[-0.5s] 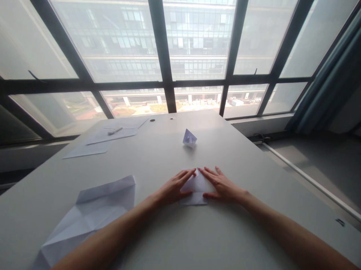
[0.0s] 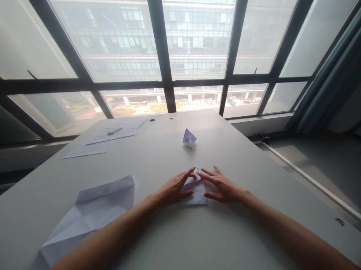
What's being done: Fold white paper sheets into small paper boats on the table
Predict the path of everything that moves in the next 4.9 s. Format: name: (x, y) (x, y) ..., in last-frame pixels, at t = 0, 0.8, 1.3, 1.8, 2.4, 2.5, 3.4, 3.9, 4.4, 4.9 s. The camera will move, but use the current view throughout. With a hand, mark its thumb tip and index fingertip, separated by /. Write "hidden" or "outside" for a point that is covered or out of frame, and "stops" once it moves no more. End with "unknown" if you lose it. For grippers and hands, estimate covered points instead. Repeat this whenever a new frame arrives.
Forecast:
small folded white paper sheet: (195, 187) (202, 188) (201, 189) (203, 188) (204, 185) stops
left hand: (192, 192)/(195, 169) (192, 187)/(198, 178) (193, 193)/(199, 177) (194, 194)/(200, 177) (199, 185)/(204, 172) stops
right hand: (205, 196)/(197, 173) (220, 162)/(218, 168) (204, 189)/(198, 173) (206, 182)/(202, 169) (206, 181)/(201, 169) (206, 181)/(202, 169) (206, 181)/(203, 167) (207, 182)/(201, 168) (207, 180)/(205, 166) (208, 178)/(208, 165)

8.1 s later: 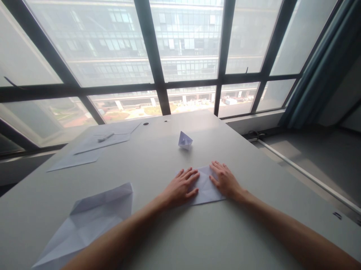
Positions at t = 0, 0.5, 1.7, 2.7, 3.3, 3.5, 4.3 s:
right hand: (211, 176)/(209, 165) (212, 173)/(207, 163) (210, 178)/(204, 172) (217, 170)/(211, 165) (209, 186)/(199, 178) (209, 186)/(199, 178) (210, 182)/(201, 177)

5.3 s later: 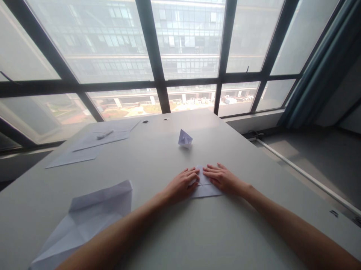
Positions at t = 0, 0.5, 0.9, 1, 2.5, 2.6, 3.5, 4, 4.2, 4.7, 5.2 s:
left hand: (197, 184)/(201, 182) (199, 188)/(205, 181) (199, 188)/(206, 183) (197, 185)/(205, 181) (197, 186)/(203, 176) (197, 186)/(202, 174) (198, 191)/(203, 175) (196, 198)/(202, 176) (193, 202)/(202, 177) (197, 187)/(203, 184) (200, 193)/(206, 178)
right hand: (210, 180)/(201, 175) (213, 179)/(204, 175) (212, 178)/(207, 179) (209, 184)/(204, 183) (217, 182)/(204, 185) (217, 182)/(205, 185) (215, 182)/(205, 185) (215, 182)/(205, 185) (215, 182)/(205, 185) (213, 181)/(204, 182) (214, 179)/(204, 178)

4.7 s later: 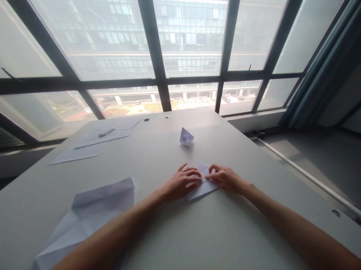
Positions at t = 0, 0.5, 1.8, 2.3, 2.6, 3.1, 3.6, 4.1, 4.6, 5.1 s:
small folded white paper sheet: (203, 182) (204, 176) stops
left hand: (198, 185)/(204, 182) (201, 191)/(207, 176) (198, 183)/(203, 178) (194, 174)/(199, 166) (192, 177)/(201, 177) (200, 185)/(209, 179) (199, 182)/(205, 184) (199, 182)/(204, 184) (200, 183)/(202, 186) (197, 184)/(205, 182)
right hand: (214, 179)/(205, 180) (215, 177)/(205, 176) (215, 181)/(210, 179) (215, 170)/(211, 166) (216, 172)/(211, 172) (211, 180)/(205, 177) (215, 170)/(218, 176) (216, 169)/(220, 176) (216, 170)/(216, 175) (211, 180)/(202, 176)

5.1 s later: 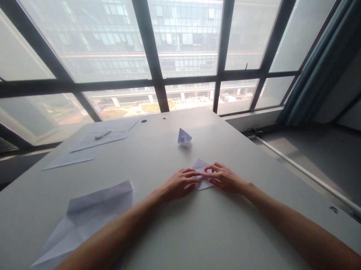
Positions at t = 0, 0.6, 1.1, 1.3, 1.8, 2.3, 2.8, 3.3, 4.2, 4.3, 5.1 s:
small folded white paper sheet: (202, 175) (202, 175) (202, 174) (201, 174) (202, 174) (201, 174) (201, 173) (202, 168) stops
left hand: (196, 185)/(203, 183) (197, 186)/(203, 181) (197, 187)/(203, 178) (197, 182)/(202, 178) (197, 185)/(201, 174) (198, 185)/(201, 175) (197, 182)/(199, 173) (194, 174)/(198, 174) (190, 175)/(194, 178) (188, 173)/(192, 174) (192, 175)/(194, 174)
right hand: (210, 180)/(200, 176) (210, 178)/(204, 176) (210, 182)/(204, 175) (210, 179)/(204, 175) (212, 178)/(204, 173) (212, 179)/(205, 172) (210, 176)/(206, 172) (212, 171)/(210, 173) (214, 170)/(213, 173) (215, 169)/(215, 172) (213, 170)/(214, 168)

